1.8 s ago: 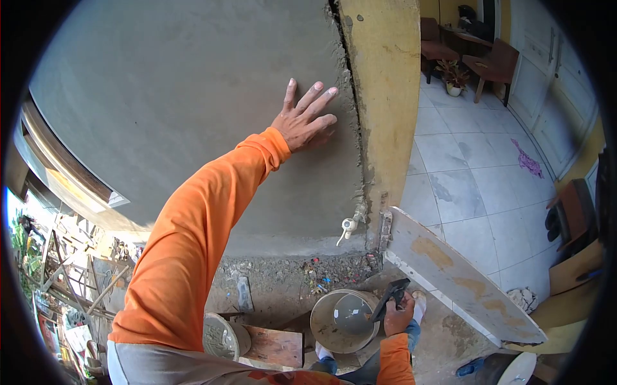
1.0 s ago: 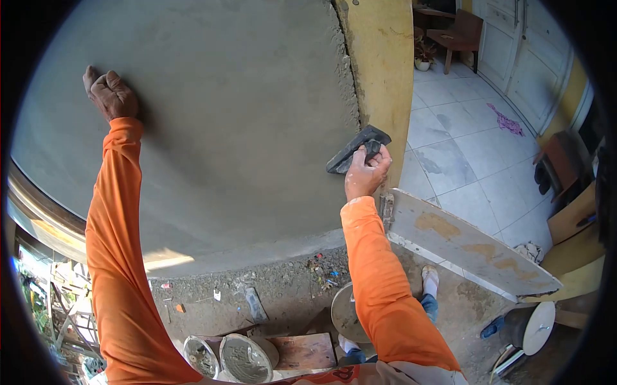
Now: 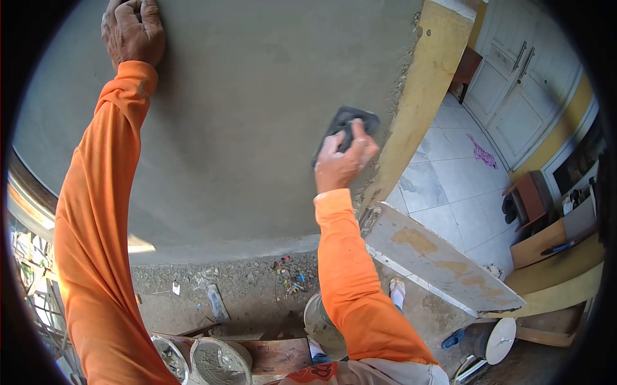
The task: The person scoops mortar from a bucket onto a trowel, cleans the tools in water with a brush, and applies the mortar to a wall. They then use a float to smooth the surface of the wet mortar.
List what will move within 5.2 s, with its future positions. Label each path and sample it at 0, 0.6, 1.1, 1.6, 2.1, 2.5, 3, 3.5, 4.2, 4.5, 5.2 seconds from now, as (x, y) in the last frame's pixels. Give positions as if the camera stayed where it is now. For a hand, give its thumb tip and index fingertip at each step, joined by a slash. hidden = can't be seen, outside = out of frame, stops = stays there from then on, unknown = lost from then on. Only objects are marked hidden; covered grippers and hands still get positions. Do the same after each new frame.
black rectangular plastering float: (345, 135) (322, 155) (342, 140) (352, 113) (366, 81) (361, 99) (344, 174) (322, 139) (276, 247) (357, 335) (346, 326)
left hand: (137, 5)/outside (144, 1)/(137, 3) (145, 3)/(136, 6) unknown
right hand: (339, 132)/(358, 119) (325, 153)/(343, 142) (340, 135)/(350, 119) unknown

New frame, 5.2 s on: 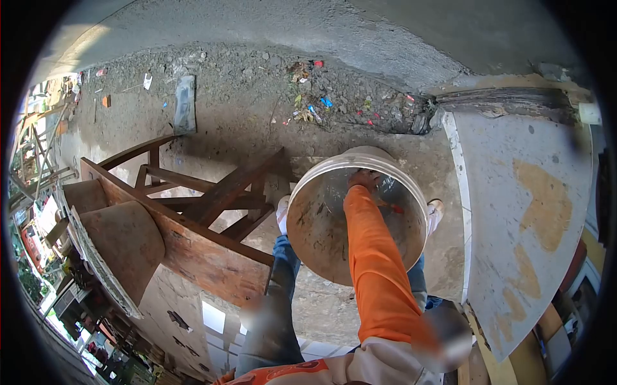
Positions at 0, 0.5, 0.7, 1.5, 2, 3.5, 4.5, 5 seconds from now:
black rectangular plastering float: (362, 268) (354, 236) (365, 251) (413, 258) hidden hidden hidden hidden
left hand: (284, 223)/(284, 216) (280, 271)/(279, 252) outside/(197, 372) unknown
right hand: (354, 172)/(367, 166) (350, 217)/(357, 209) (361, 230)/(363, 220) (460, 235)/(470, 210) unknown

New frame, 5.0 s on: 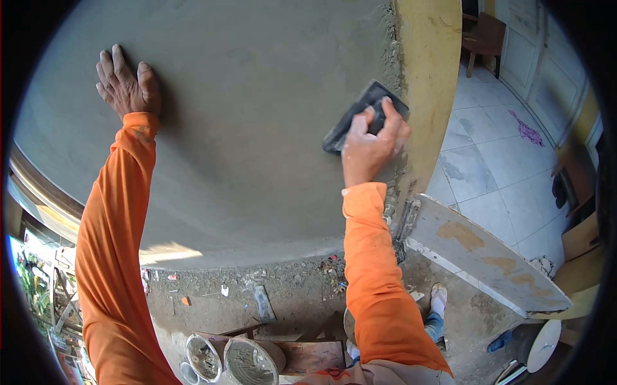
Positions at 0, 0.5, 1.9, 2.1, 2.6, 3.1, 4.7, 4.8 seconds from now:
black rectangular plastering float: (365, 117) (364, 132) (356, 75) (309, 107) (323, 40) (299, 16) (305, 30) outside
right hand: (355, 112)/(376, 98) (340, 132)/(351, 114) (333, 78)/(332, 54) (309, 124)/(297, 102) (312, 32)/(308, 7) (285, 7)/outside (298, 13)/outside outside

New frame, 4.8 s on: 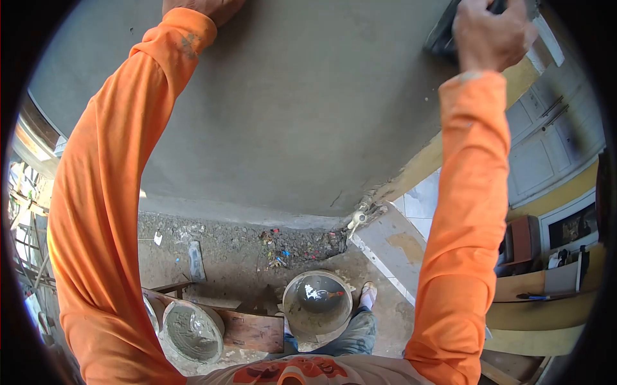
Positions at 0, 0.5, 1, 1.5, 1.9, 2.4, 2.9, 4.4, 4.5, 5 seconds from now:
black rectangular plastering float: (461, 24) (385, 148) (391, 126) (382, 64) (333, 140) (417, 130) (382, 98) (506, 8) hidden (327, 316)
right hand: outside (389, 135)/(400, 124) (393, 118)/(408, 113) (364, 74)/(396, 68) (335, 139)/(355, 133) (405, 119)/(428, 117) (376, 96)/(394, 81) (481, 10)/outside unknown

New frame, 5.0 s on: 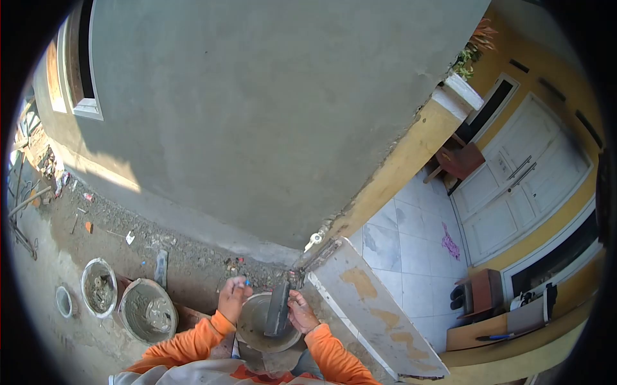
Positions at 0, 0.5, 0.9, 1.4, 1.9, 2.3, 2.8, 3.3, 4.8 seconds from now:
black rectangular plastering float: (278, 308) (277, 339) (261, 361) (178, 366) (163, 378) (153, 376) (140, 362) (149, 374) (102, 328)
small wooden-handled mortar trowel: (159, 319) (159, 319) (159, 319) (159, 319) (150, 305) (149, 309) (147, 314) (150, 326) (146, 316)
left hand: (245, 283)/(248, 278) (261, 337)/(277, 338) (252, 357)/(261, 357) (167, 366)/(174, 359) (157, 384)/(160, 378) (150, 381)/(150, 377) (137, 370)/(138, 361) (145, 380)/(146, 372) (96, 333)/(99, 318)
right hand: (283, 299)/(282, 290) (288, 329)/(286, 318) (307, 365)/(321, 366) (159, 317)/(157, 309) (151, 304)/(152, 300) (154, 328)/(156, 323) (147, 309)/(148, 308) (151, 323)/(152, 321) (150, 314)/(139, 304)

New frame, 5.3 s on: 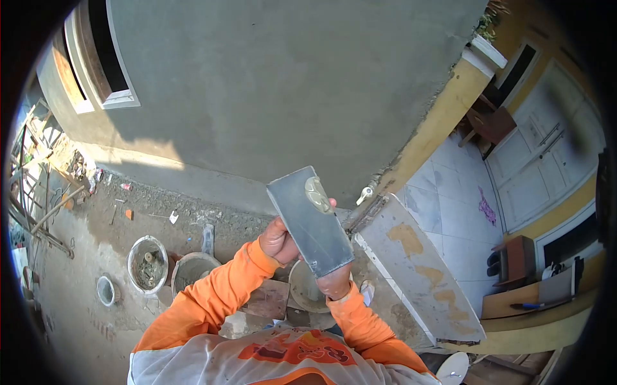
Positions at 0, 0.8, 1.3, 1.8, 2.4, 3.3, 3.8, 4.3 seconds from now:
black rectangular plastering float: (310, 221) (420, 187) (404, 172) (398, 157) (392, 168) (397, 148) (415, 226) (420, 244)
left hand: (283, 215)/(315, 192) (344, 79)/(335, 65) (364, 14)/outside (362, 15)/outside (365, 17)/outside (366, 17)/outside (378, 148)/(398, 143) (374, 169)/(376, 166)
right hand: (318, 243)/(320, 228) (410, 186)/(416, 183) (404, 176)/(403, 168) (392, 161)/(404, 159) (388, 168)/(392, 166) (405, 157)/(400, 143) (420, 235)/(416, 223) (423, 252)/(421, 241)

